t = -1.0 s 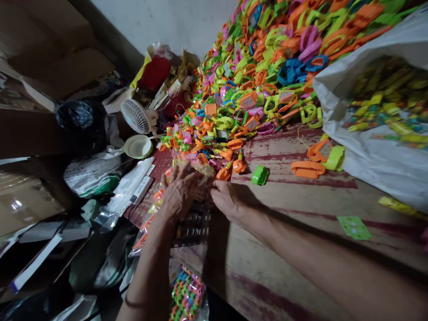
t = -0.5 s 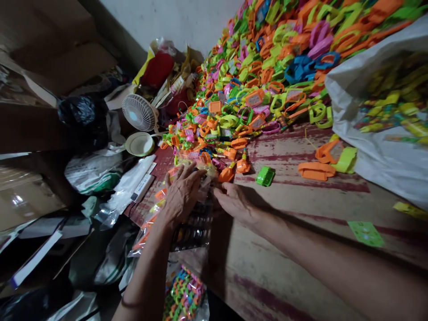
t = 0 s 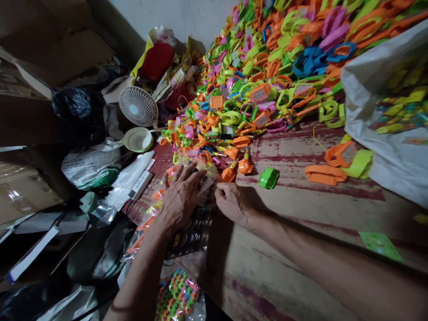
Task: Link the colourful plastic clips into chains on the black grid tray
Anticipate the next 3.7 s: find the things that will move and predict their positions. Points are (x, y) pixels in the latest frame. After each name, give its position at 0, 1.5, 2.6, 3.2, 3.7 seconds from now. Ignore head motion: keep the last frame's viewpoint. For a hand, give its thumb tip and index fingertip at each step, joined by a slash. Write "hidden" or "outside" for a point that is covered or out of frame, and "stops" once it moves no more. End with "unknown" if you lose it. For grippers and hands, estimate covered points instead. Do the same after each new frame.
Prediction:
black grid tray of colourful clips: (179, 223) (178, 225) (182, 206) (165, 224) (183, 209)
clear plastic bag: (177, 219) (175, 226) (181, 207) (164, 222) (180, 210)
left hand: (197, 181)/(207, 173) (204, 192)/(206, 180) (149, 262)/(160, 287) (178, 279)/(191, 260) (193, 252)/(184, 247)
right hand: (216, 191)/(221, 197) (217, 181)/(217, 191) (221, 181)/(222, 190) (192, 191)/(196, 190) (181, 162)/(203, 165)

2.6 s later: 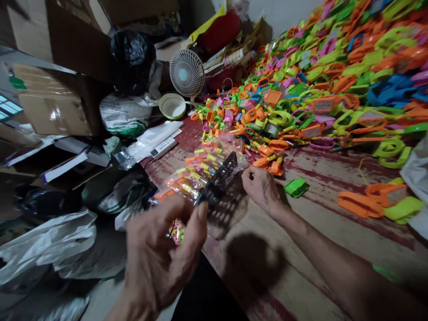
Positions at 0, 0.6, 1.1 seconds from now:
black grid tray of colourful clips: (204, 180) (195, 187) (206, 182)
clear plastic bag: (203, 180) (195, 186) (204, 183)
left hand: (206, 206)/(202, 229) (195, 234)/(204, 226) (205, 220)/(196, 214)
right hand: (249, 173)/(245, 181) (236, 169)/(234, 170) (221, 141)/(237, 151)

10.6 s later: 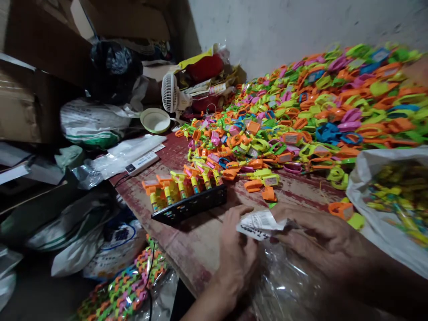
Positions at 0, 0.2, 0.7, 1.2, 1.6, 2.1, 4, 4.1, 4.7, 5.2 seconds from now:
clear plastic bag: (284, 276) (275, 291) (222, 261) stops
white printed label: (258, 224) (252, 240) (247, 283) (224, 273) (216, 252) (214, 226) hidden (211, 202) (210, 201) (211, 197)
left hand: (256, 228)/(255, 213) (252, 284)/(242, 220) (242, 279)/(240, 283) (200, 262)/(208, 261) (202, 254)/(205, 245) (195, 242)/(195, 223) (197, 200)/(194, 195) stops
right hand: (274, 230)/(259, 218) (269, 239)/(257, 245) (249, 276)/(269, 298) (238, 265)/(247, 292) (234, 251)/(217, 238) (231, 219)/(230, 221) unknown

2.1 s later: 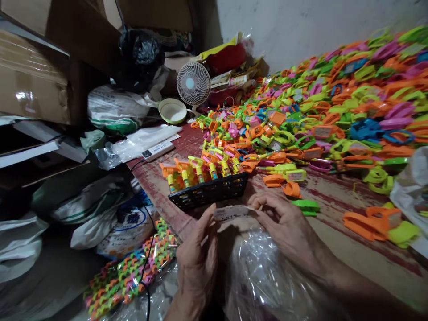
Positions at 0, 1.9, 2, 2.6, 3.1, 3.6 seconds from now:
black grid tray of colourful clips: (206, 184) (210, 176) stops
white printed label: (234, 215) hidden (229, 192) (228, 190) stops
left hand: (213, 228)/(215, 208) (216, 187)/(213, 181) stops

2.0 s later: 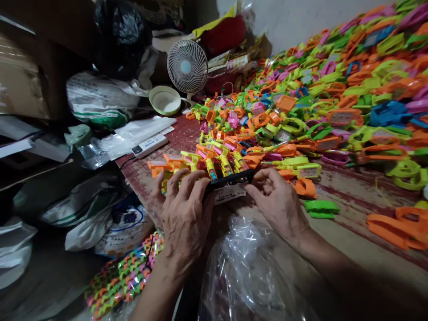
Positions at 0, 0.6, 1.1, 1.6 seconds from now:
right hand: (243, 183)/(251, 180) (250, 182)/(248, 184) (246, 188)/(244, 191) (236, 188)/(242, 188)

